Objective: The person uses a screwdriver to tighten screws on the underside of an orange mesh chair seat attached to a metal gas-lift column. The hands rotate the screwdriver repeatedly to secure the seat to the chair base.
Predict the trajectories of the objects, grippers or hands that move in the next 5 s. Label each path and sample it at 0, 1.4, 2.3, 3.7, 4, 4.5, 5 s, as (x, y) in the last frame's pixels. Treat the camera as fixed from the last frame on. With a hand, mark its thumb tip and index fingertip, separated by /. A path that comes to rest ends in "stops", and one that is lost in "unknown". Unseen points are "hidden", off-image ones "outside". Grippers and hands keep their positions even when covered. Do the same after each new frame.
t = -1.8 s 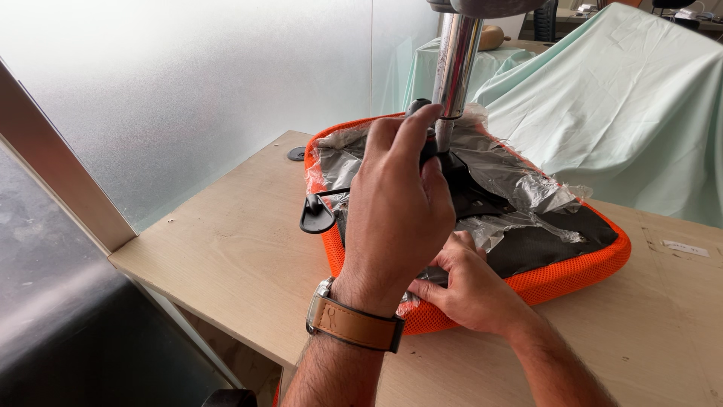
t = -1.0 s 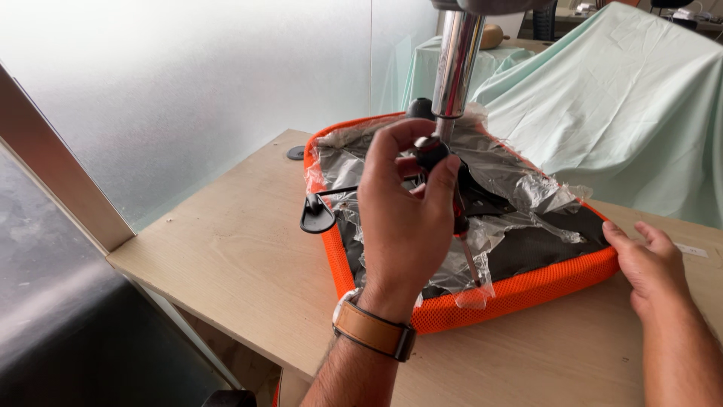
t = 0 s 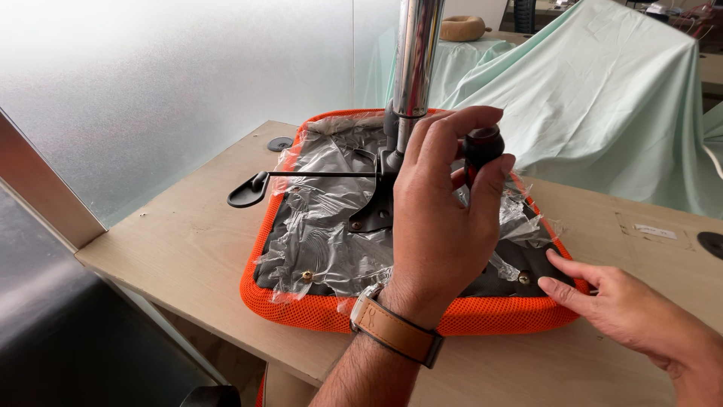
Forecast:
black and red screwdriver: (479, 167) (543, 201) (564, 166) (607, 161) (636, 164) (623, 166) (610, 169)
left hand: (504, 161)/(493, 129) (568, 214)/(551, 144) (576, 147)/(577, 112) (641, 161)/(608, 128) (667, 165)/(662, 116) (678, 165)/(669, 137) (642, 174)/(645, 145)
right hand: (554, 287)/(557, 262) (542, 282)/(539, 274) (529, 282)/(527, 277) (529, 279)/(529, 270) (539, 271)/(535, 263) (532, 277)/(529, 273) (529, 275)/(526, 277)

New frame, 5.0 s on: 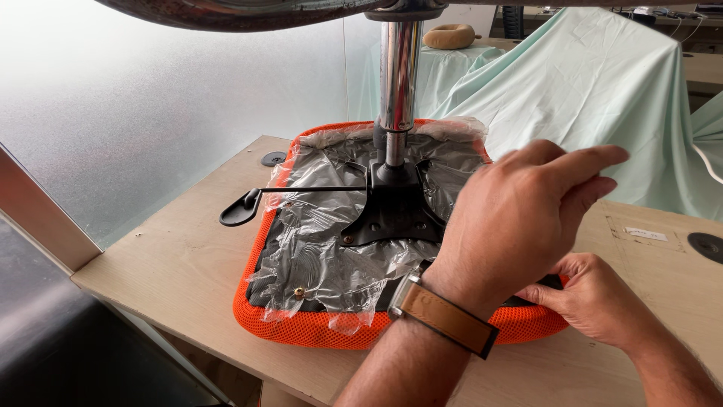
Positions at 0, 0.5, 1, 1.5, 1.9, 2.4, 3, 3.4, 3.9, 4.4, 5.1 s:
black and red screwdriver: (579, 184) (569, 186) (561, 187) (556, 183) (588, 189) (569, 189) (564, 182) (532, 193) (549, 200) (573, 191) (540, 196)
left hand: (609, 190)/(613, 160) (611, 189)/(592, 154) (602, 187)/(567, 164) (589, 195)/(575, 134) (615, 199)/(614, 160) (606, 195)/(585, 156) (595, 189)/(571, 143) (568, 197)/(546, 152) (588, 219)/(569, 148) (601, 210)/(587, 162) (574, 206)/(544, 160)

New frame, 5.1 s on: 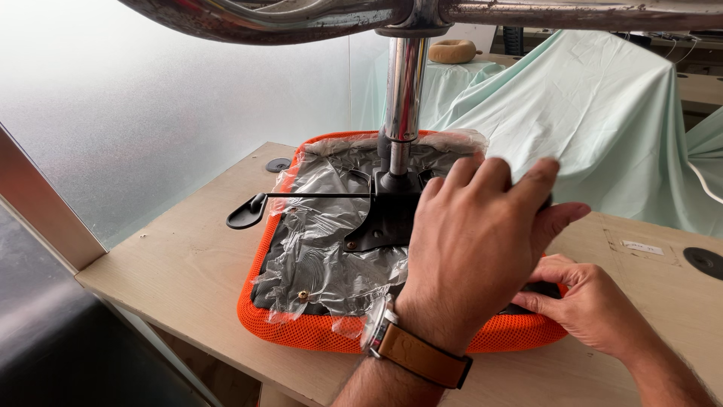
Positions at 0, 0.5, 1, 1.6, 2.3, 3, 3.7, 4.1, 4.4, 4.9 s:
black and red screwdriver: (542, 206) (565, 199) (532, 202) (556, 233) (517, 210) (552, 207) (520, 210) (536, 207) stops
left hand: (576, 216)/(546, 171) (584, 204)/(578, 155) (568, 198)/(542, 161) (572, 249)/(597, 158) (554, 202)/(527, 158) (571, 211)/(568, 145) (556, 208)/(534, 159) (572, 214)/(536, 176) (574, 219)/(571, 148) (558, 203)/(543, 132)
right hand: (516, 298)/(507, 286) (515, 293)/(516, 290) (510, 297)/(513, 288) (516, 294)/(519, 297) (508, 294)/(508, 288) (519, 296)/(512, 296) (509, 299)/(507, 288) (510, 298)/(506, 290) (524, 299)/(538, 304) (512, 297)/(505, 290)

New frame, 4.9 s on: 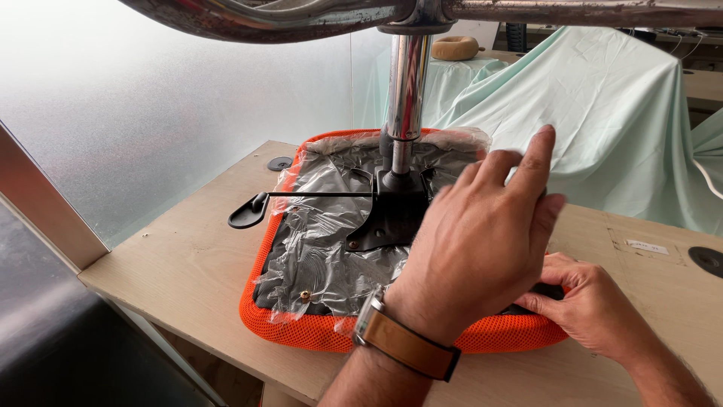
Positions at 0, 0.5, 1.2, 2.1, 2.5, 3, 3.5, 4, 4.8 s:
black and red screwdriver: (540, 201) (555, 199) (541, 216) (536, 220) (526, 214) (528, 216) (529, 213) (522, 216) (549, 220)
left hand: (561, 201)/(546, 129) (595, 217)/(582, 157) (589, 219)/(560, 169) (597, 227)/(552, 187) (567, 219)/(563, 159) (573, 221)/(568, 162) (582, 209)/(553, 164) (565, 216)/(566, 169) (573, 207)/(557, 163)
right hand: (514, 296)/(507, 288) (512, 292)/(509, 289) (506, 299)/(507, 287) (505, 303)/(509, 281) (509, 300)/(527, 301) (507, 301)/(517, 289) (506, 293)/(513, 281) (512, 293)/(512, 283) (513, 294)/(513, 277)

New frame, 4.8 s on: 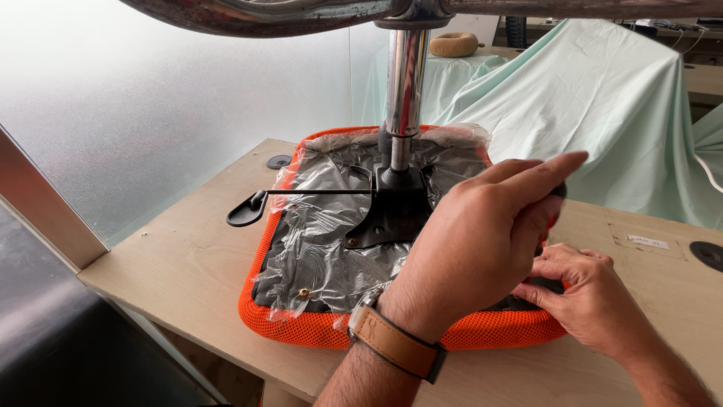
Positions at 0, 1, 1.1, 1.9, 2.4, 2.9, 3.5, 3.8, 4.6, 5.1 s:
black and red screwdriver: (548, 215) (530, 204) (520, 206) (536, 208) (540, 205) (535, 202) (527, 201) (539, 203) (547, 214) (543, 207)
left hand: (573, 202)/(556, 157) (578, 205)/(541, 163) (566, 202)/(507, 181) (575, 214)/(541, 158) (580, 212)/(564, 147) (573, 204)/(528, 160) (565, 202)/(540, 147) (579, 211)/(554, 163) (576, 208)/(568, 160) (570, 220)/(570, 165)

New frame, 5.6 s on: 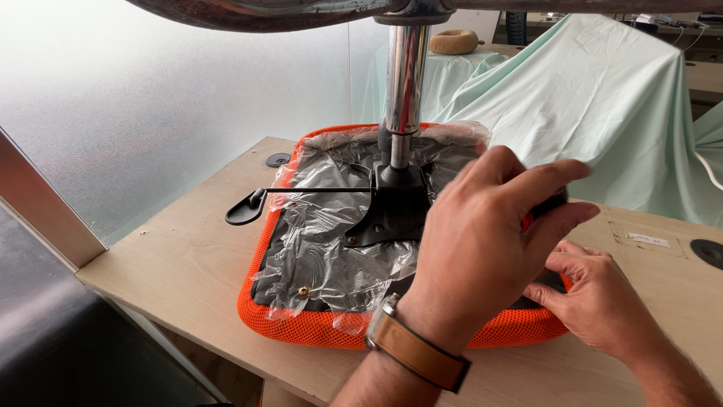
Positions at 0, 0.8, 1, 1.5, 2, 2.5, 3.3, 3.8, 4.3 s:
black and red screwdriver: (539, 213) (527, 214) (524, 211) (532, 211) (559, 205) (544, 211) stops
left hand: (585, 221)/(574, 175) (574, 213)/(583, 160) (581, 218)/(546, 156) (584, 217)/(560, 128) (592, 228)/(595, 154) (573, 211)/(567, 136) (576, 215)/(567, 140) (582, 212)/(593, 150) (565, 219)/(588, 163)

